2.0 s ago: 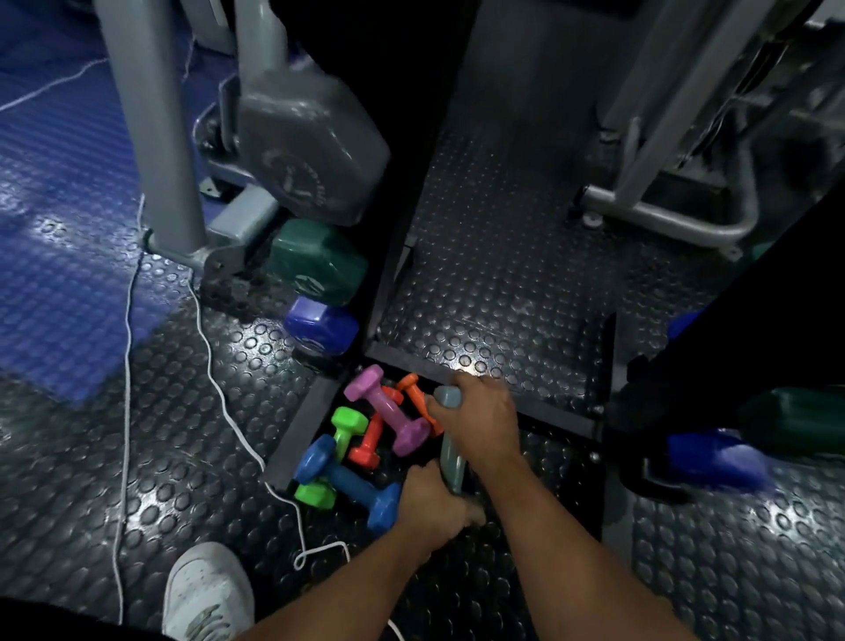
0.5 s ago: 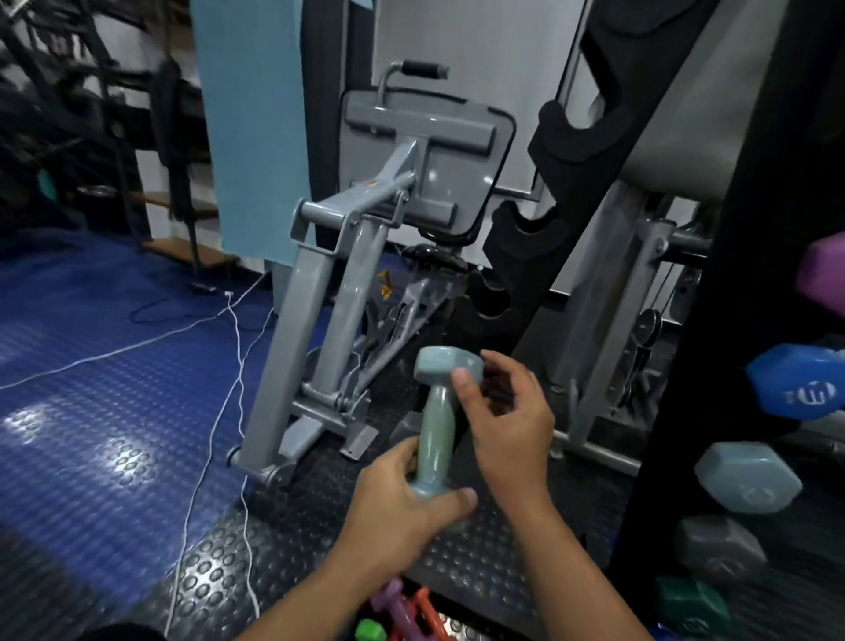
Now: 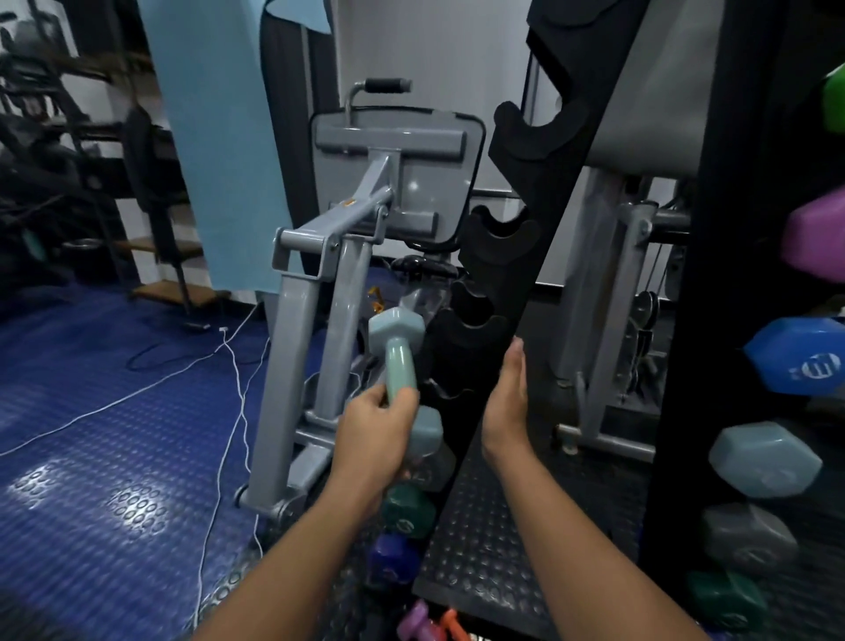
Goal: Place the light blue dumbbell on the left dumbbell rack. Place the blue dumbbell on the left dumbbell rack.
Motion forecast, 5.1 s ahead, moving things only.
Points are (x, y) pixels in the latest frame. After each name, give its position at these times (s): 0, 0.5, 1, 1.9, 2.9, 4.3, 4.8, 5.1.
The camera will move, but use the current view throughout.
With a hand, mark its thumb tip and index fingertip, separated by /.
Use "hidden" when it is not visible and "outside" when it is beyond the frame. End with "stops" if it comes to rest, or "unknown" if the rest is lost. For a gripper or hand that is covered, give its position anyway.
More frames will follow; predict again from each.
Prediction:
light blue dumbbell: (403, 377) (433, 358) (446, 383) (449, 401) stops
blue dumbbell: outside outside outside outside outside (414, 544) (438, 451) (439, 371)
left hand: (416, 392)/(419, 413) (478, 384)/(433, 374) (492, 408)/(433, 359) outside/(410, 602) outside (403, 539)/(393, 518) (412, 473)/(392, 462) (411, 367)/(390, 365)
right hand: (513, 338)/(506, 329) (505, 338)/(493, 330) (504, 343)/(498, 332) outside/(486, 592) outside (456, 611)/(459, 567) (492, 440)/(466, 393) (494, 357)/(475, 303)

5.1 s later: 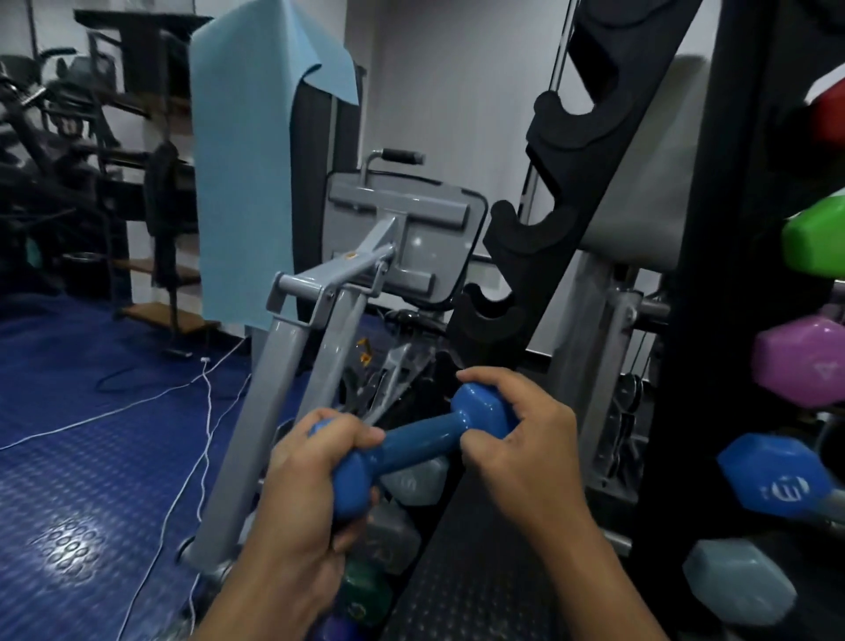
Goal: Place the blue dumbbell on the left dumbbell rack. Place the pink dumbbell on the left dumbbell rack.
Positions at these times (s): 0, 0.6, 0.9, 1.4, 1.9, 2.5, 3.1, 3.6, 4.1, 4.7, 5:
blue dumbbell: (413, 444) (389, 367) (394, 355) (434, 338) (459, 379) (451, 396) stops
left hand: (381, 446)/(362, 437) (361, 372)/(350, 383) (390, 356)/(372, 376) (459, 340)/(430, 341) (486, 420)/(438, 310) (458, 446)/(422, 351) outside outside outside outside outside
right hand: (469, 439)/(456, 382) (531, 346)/(532, 332) (528, 350)/(532, 339) (527, 354)/(526, 339) (522, 345)/(500, 339) (508, 358)/(496, 350) (504, 490)/(500, 467) outside outside outside outside

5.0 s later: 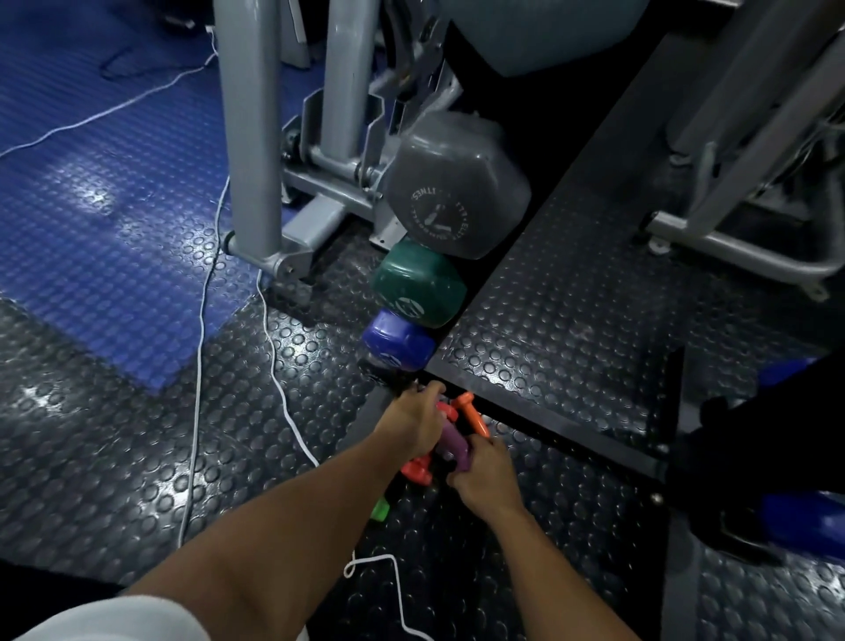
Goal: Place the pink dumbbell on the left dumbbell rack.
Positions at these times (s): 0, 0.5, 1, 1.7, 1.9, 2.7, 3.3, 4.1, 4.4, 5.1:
pink dumbbell: (452, 437) (481, 437) (616, 399) hidden hidden hidden hidden hidden hidden hidden
left hand: (441, 409)/(441, 390) (481, 406)/(457, 413) (646, 431)/(489, 283) unknown
right hand: (454, 479)/(457, 452) (516, 468)/(511, 440) (712, 439)/(694, 371) unknown

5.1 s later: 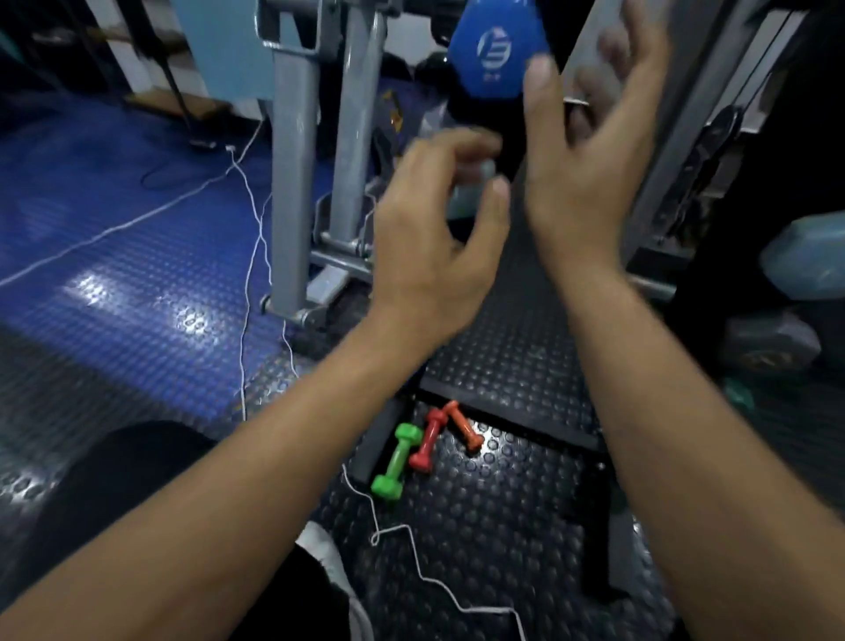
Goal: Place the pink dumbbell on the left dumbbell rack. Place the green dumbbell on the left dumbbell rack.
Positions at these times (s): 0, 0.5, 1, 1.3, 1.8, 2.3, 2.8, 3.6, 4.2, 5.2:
bright green dumbbell: (397, 461) (399, 452) (400, 449) (400, 449) (405, 451) (457, 422) (510, 314) hidden hidden outside
left hand: (483, 185)/(476, 158) (434, 433)/(432, 420) (410, 484)/(393, 470) (408, 482)/(386, 458) (412, 490)/(396, 471) (465, 454)/(444, 446) (518, 342)/(495, 322) outside outside outside
right hand: (543, 82)/(597, 56) (454, 409)/(470, 393) (410, 447)/(419, 427) (400, 437)/(410, 421) (405, 434)/(409, 424) (466, 394)/(473, 396) (517, 259)/(528, 262) outside outside outside

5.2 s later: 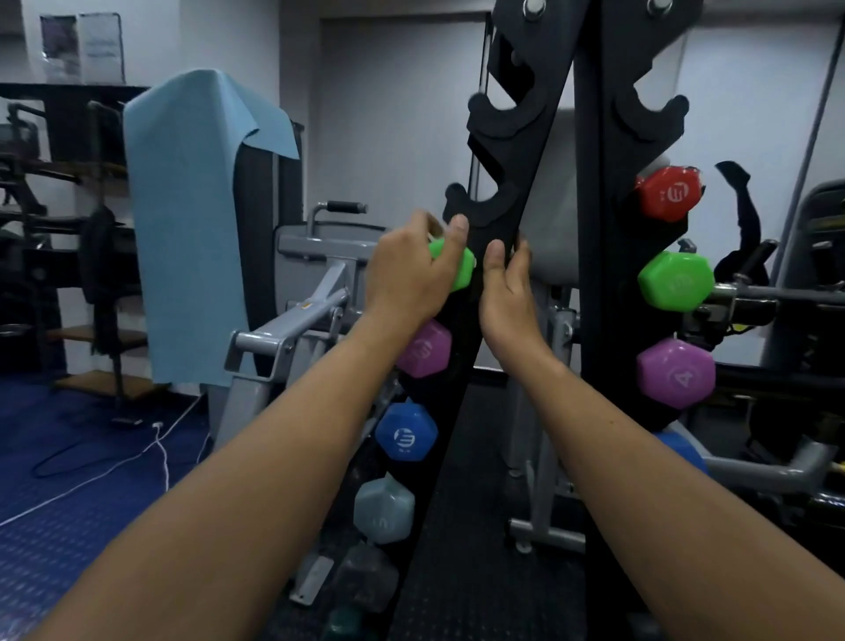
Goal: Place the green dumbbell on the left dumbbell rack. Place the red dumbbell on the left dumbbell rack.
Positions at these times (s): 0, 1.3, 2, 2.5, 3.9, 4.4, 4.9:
red dumbbell: outside outside outside outside (431, 599) (440, 368) (445, 162)
left hand: (455, 215)/(439, 244) outside outside outside (430, 615)/(430, 621) (425, 387)/(431, 386) (436, 164)/(440, 180)
right hand: (496, 240)/(516, 228) outside outside outside (449, 524)/(441, 519) (475, 295)/(450, 307) (512, 161)/(507, 154)

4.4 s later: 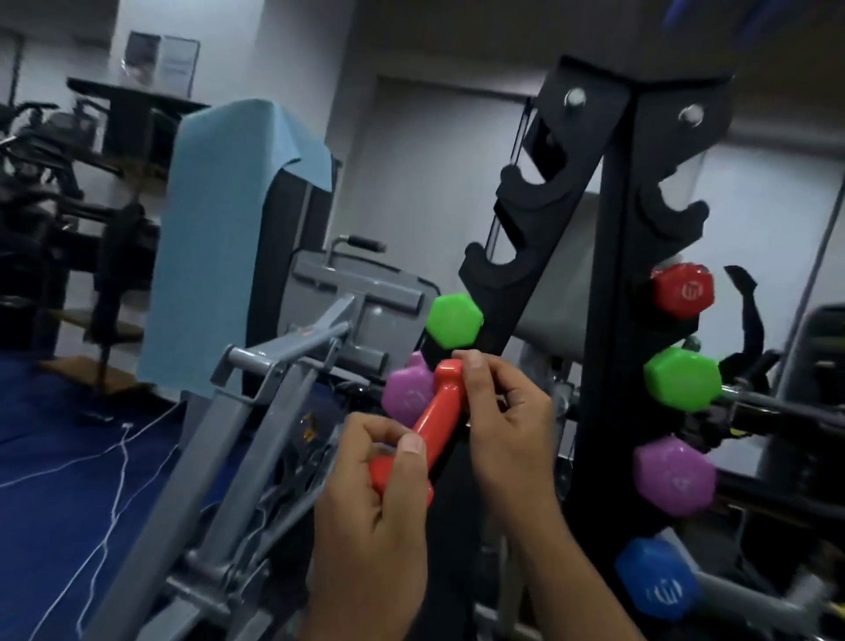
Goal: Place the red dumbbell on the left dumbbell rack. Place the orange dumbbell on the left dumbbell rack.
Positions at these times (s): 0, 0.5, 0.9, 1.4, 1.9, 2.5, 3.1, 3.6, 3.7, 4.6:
red dumbbell: (430, 426) (471, 220) (466, 177) (476, 223) (497, 231) (500, 231) hidden hidden hidden hidden
left hand: (412, 445)/(418, 444) (462, 224)/(463, 240) (469, 173)/(456, 187) (506, 215)/(461, 210) (525, 241)/(497, 190) (528, 279)/(491, 206) (408, 527)/(415, 480) outside outside outside
right hand: (478, 356)/(451, 363) (535, 234)/(530, 226) (554, 229)/(563, 233) (555, 223)/(554, 225) (553, 230)/(556, 226) (540, 259)/(555, 241) (488, 476)/(503, 444) outside outside outside

